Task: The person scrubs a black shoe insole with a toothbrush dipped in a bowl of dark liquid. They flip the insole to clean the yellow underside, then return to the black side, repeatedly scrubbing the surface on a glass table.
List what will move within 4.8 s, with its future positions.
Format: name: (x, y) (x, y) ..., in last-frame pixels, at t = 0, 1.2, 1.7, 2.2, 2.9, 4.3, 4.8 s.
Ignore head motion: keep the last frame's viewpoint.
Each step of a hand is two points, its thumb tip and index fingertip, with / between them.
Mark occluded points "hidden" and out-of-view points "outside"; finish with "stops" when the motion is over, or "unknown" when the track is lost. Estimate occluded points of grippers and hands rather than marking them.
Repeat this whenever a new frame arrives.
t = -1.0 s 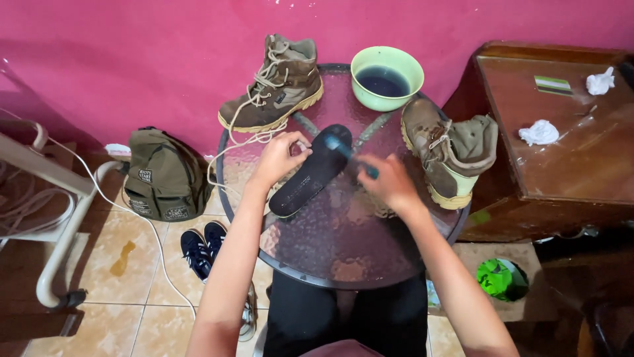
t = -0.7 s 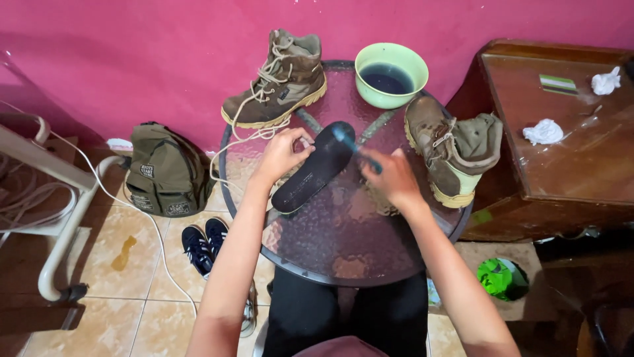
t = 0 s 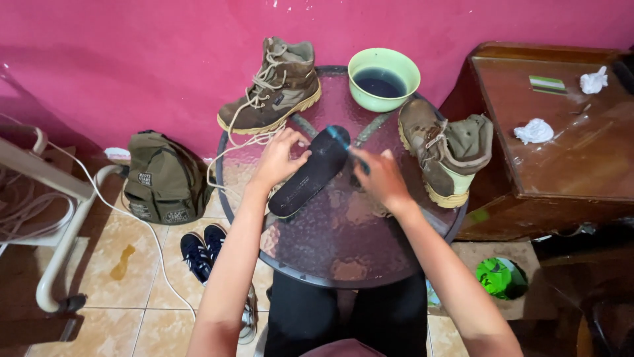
blue toothbrush: (349, 150) (359, 150) (354, 148) (333, 169) (310, 215) (346, 188) (334, 176)
left hand: (308, 155)/(307, 145) (308, 157)/(308, 146) (300, 152)/(307, 143) (294, 136)/(303, 136) (311, 160)/(308, 151) (311, 157)/(309, 151) (305, 160)/(310, 142)
right hand: (358, 168)/(350, 154) (368, 167)/(361, 155) (362, 167)/(355, 155) (347, 184)/(336, 171) (329, 227)/(317, 218) (354, 199)/(349, 189) (344, 190)/(337, 180)

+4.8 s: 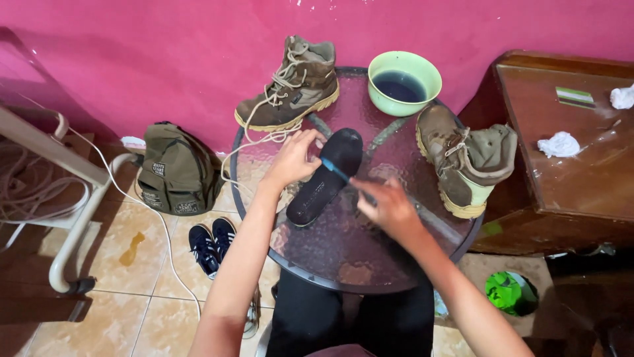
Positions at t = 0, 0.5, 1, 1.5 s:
black shoe insole: (327, 178) (319, 195) (318, 195) (340, 176)
blue toothbrush: (348, 178) (360, 157) (373, 152) (387, 155)
left hand: (319, 161)/(325, 143) (326, 162)/(324, 144) (335, 161)/(329, 144) (355, 116)/(362, 107)
right hand: (357, 194)/(350, 183) (369, 173)/(363, 162) (381, 170)/(375, 158) (390, 164)/(384, 150)

